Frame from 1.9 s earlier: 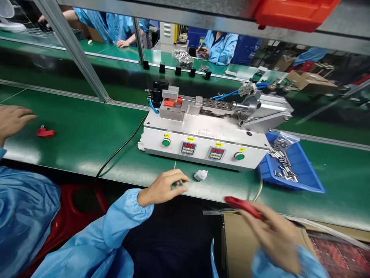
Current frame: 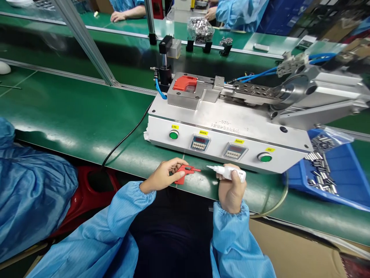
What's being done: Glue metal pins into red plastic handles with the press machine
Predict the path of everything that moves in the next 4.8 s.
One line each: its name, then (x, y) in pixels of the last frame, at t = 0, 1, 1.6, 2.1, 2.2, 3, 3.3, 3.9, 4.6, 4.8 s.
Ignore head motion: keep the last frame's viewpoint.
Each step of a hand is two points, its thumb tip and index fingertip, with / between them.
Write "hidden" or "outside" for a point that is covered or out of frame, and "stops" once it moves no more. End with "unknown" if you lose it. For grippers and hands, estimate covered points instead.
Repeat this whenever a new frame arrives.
white glue bottle: (230, 173) (227, 173) (229, 176) (224, 175) (223, 175) (222, 175) (223, 175) (225, 174) (215, 171) (214, 172)
right hand: (231, 167)/(223, 168) (228, 168)/(221, 168) (230, 169)/(222, 170) (221, 170)/(216, 167) (220, 169)/(215, 168) (220, 170)/(216, 167) (220, 169)/(216, 167) (223, 169)/(218, 167) (209, 173)/(213, 165) (208, 172)/(213, 167)

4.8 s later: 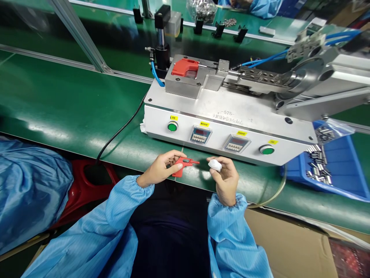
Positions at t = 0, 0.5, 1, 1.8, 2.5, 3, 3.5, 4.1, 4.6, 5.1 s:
right hand: (209, 166)/(214, 160) (206, 165)/(208, 157) (206, 164)/(206, 156) (205, 164)/(206, 156) (206, 164)/(206, 156) (206, 164)/(206, 156) (205, 162)/(207, 154) (204, 163)/(205, 156) (270, 183)/(269, 173) (320, 161)/(335, 171)

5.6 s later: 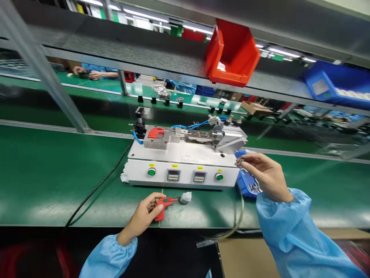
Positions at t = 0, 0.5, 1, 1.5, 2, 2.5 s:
red plastic handle: (162, 206) (163, 202) (164, 200) (163, 199) (156, 128) (155, 131)
red plastic handle: (156, 133) (156, 133) (156, 129) (182, 141) (196, 154) (196, 154)
tubular metal pin: (239, 162) (169, 126) (181, 135) (194, 145) (208, 157) (208, 157)
left hand: (164, 203)/(165, 198) (165, 199)/(167, 195) (165, 198)/(168, 194) (164, 199)/(167, 192) (154, 126)/(157, 121) (155, 131)/(158, 131)
right hand: (239, 162)/(239, 157) (172, 126)/(168, 127) (161, 127)/(159, 128) (186, 139)/(184, 139) (211, 166)/(208, 161) (227, 179)/(223, 175)

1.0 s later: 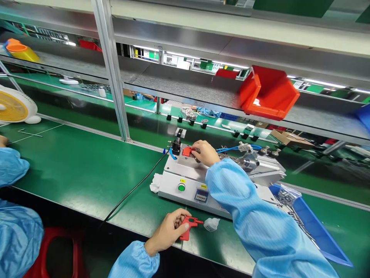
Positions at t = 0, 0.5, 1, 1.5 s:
red plastic handle: (188, 225) (188, 222) (189, 150) (187, 153)
red plastic handle: (188, 151) (215, 168) (226, 183) (226, 183)
tubular metal pin: (211, 161) (224, 173) (240, 188) (240, 188)
left hand: (190, 222)/(191, 218) (191, 223)/(191, 216) (188, 148)/(190, 144) (188, 153)/(189, 152)
right hand: (192, 150)/(189, 150) (218, 166)/(216, 166) (243, 198)/(239, 192) (261, 218)/(256, 212)

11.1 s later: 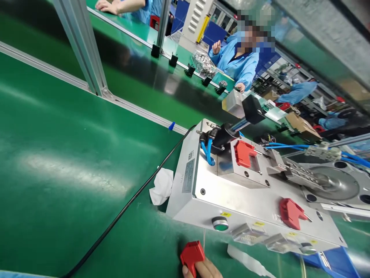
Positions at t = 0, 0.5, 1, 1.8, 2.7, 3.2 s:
red plastic handle: hidden hidden (186, 263) outside outside outside
white glue bottle: (247, 261) (247, 261) (247, 261) outside outside outside

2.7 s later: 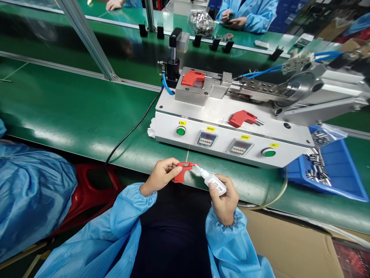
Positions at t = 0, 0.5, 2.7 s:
white glue bottle: (214, 182) (219, 175) hidden
left hand: (184, 166)/(183, 169) (184, 166)/(182, 169) (192, 168)/(194, 165)
right hand: (210, 180)/(210, 179) (216, 177)/(218, 172) (100, 127)/(97, 122)

